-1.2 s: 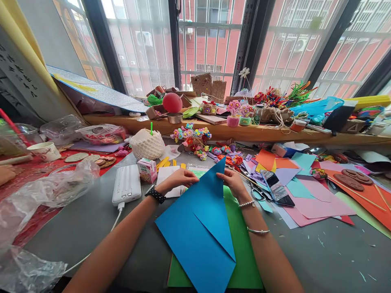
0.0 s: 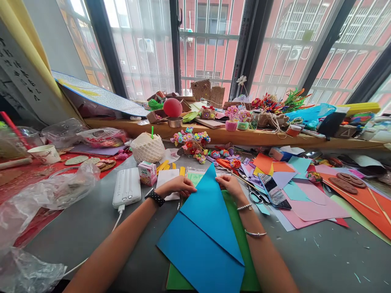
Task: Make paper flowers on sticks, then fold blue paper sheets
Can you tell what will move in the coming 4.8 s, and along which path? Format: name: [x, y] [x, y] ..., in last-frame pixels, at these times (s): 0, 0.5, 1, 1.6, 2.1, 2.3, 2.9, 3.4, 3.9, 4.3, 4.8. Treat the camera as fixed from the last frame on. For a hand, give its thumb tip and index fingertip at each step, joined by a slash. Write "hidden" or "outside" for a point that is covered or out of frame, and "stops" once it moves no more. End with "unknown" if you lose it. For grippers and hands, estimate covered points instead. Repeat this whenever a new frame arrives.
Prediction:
folded blue paper sheet: [203, 232] [203, 228] [199, 228] [196, 226] [192, 226] [194, 225] [197, 221] [195, 217] [197, 216] [196, 212] [199, 208]
left hand: [199, 191]/[193, 193] [198, 191]/[192, 192] [197, 188]/[191, 191] [195, 185]/[190, 187] [192, 184]/[187, 186] [193, 184]/[187, 186] [192, 182]/[188, 184] [192, 178]/[187, 181] stops

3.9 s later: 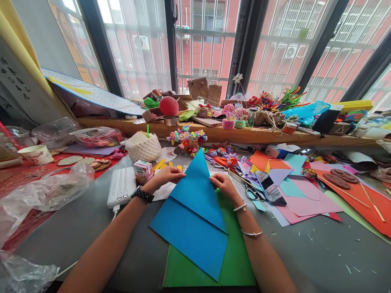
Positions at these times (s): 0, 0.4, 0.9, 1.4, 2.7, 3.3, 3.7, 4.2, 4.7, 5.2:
folded blue paper sheet: [193, 214] [192, 210] [196, 206] [196, 221] [188, 221] [192, 224] stops
small patterned ruler: hidden hidden hidden hidden hidden hidden hidden [225, 176] [214, 185] [209, 185]
left hand: [188, 175]/[184, 178] [187, 174]/[183, 176] [187, 174]/[183, 176] [188, 185]/[183, 186] [186, 183]/[184, 166] [208, 200]/[207, 180] [210, 205]/[209, 182] unknown
right hand: [209, 179]/[211, 184] [209, 181]/[212, 185] [211, 179]/[215, 186] [208, 186]/[205, 178] [205, 199]/[203, 180] [206, 198]/[203, 181] [210, 187]/[209, 179] [231, 182]/[227, 181] [215, 187]/[211, 187] [213, 187]/[212, 188]

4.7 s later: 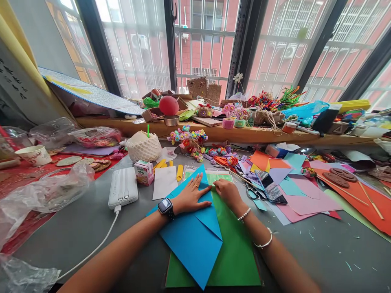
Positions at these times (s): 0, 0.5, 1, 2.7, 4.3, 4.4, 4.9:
folded blue paper sheet: [192, 226] [192, 226] [192, 226] [192, 226] [192, 226] [192, 226] [188, 216]
small patterned ruler: [215, 185] [210, 184] [210, 179] hidden [205, 172] stops

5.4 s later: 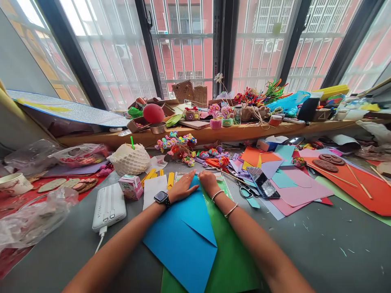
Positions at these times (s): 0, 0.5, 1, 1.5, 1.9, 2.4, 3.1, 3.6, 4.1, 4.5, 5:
small patterned ruler: [199, 174] [203, 172] [202, 182] [205, 190] [210, 202] [217, 211] [231, 225] [235, 230] [207, 191] [214, 205] [229, 224]
left hand: [198, 185]/[197, 171] [191, 177]/[185, 161] [202, 170]/[205, 167] [202, 171]/[202, 166] [202, 172]/[201, 168] [199, 169]/[200, 172] [203, 172]/[201, 168] unknown
right hand: [202, 176]/[202, 176] [208, 173]/[207, 173] [206, 184]/[205, 185] [211, 191]/[210, 193] [216, 202]/[215, 204] [222, 212]/[217, 212] [234, 234]/[225, 233] [238, 237]/[231, 238] [214, 190]/[213, 192] [221, 207]/[218, 208] [231, 229]/[224, 228]

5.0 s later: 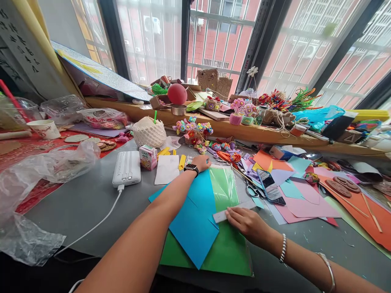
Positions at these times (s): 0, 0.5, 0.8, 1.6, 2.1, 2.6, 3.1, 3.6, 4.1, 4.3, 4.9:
folded blue paper sheet: [192, 213] [192, 213] [192, 213] [185, 220] [185, 221] [185, 221] [187, 218] [190, 215] [194, 213] [195, 213] [196, 210]
small patterned ruler: [232, 212] [237, 222] [231, 219] [220, 182] [218, 174] [220, 168] [221, 168] hidden hidden hidden hidden
left hand: [214, 162]/[213, 158] [212, 162]/[211, 159] [213, 165]/[215, 159] [221, 210]/[221, 189] [221, 210]/[220, 189] [221, 210]/[220, 189] [200, 184]/[196, 171] [201, 176]/[197, 177] [198, 179]/[192, 181] [194, 181]/[189, 182] [192, 178]/[188, 180]
right hand: [233, 218]/[225, 215] [238, 232]/[228, 228] [239, 218]/[234, 220] [226, 184]/[224, 185] [223, 179]/[222, 179] [223, 172]/[221, 174] [224, 171]/[223, 173] [225, 163]/[222, 166] [227, 159]/[226, 161] [229, 160]/[228, 159] [236, 158]/[234, 158]

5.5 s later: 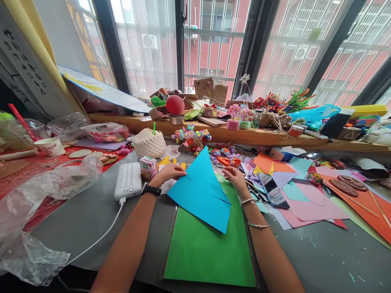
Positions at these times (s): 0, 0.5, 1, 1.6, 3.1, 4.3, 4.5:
folded blue paper sheet: [202, 192] [207, 216] [210, 219] [201, 205] [195, 210] [205, 212] [205, 212]
small patterned ruler: [220, 171] [226, 177] [234, 180] [225, 175] [213, 187] [203, 198] [203, 199]
left hand: [190, 174]/[185, 176] [187, 191]/[182, 190] [197, 190]/[201, 184] [186, 181]/[182, 184] [183, 196]/[178, 197] [200, 195]/[199, 194] [208, 190]/[208, 182]
right hand: [223, 171]/[223, 169] [231, 167]/[230, 168] [238, 165]/[236, 167] [229, 179]/[229, 175] [215, 185]/[213, 184] [220, 177]/[218, 177] [223, 175]/[221, 175]

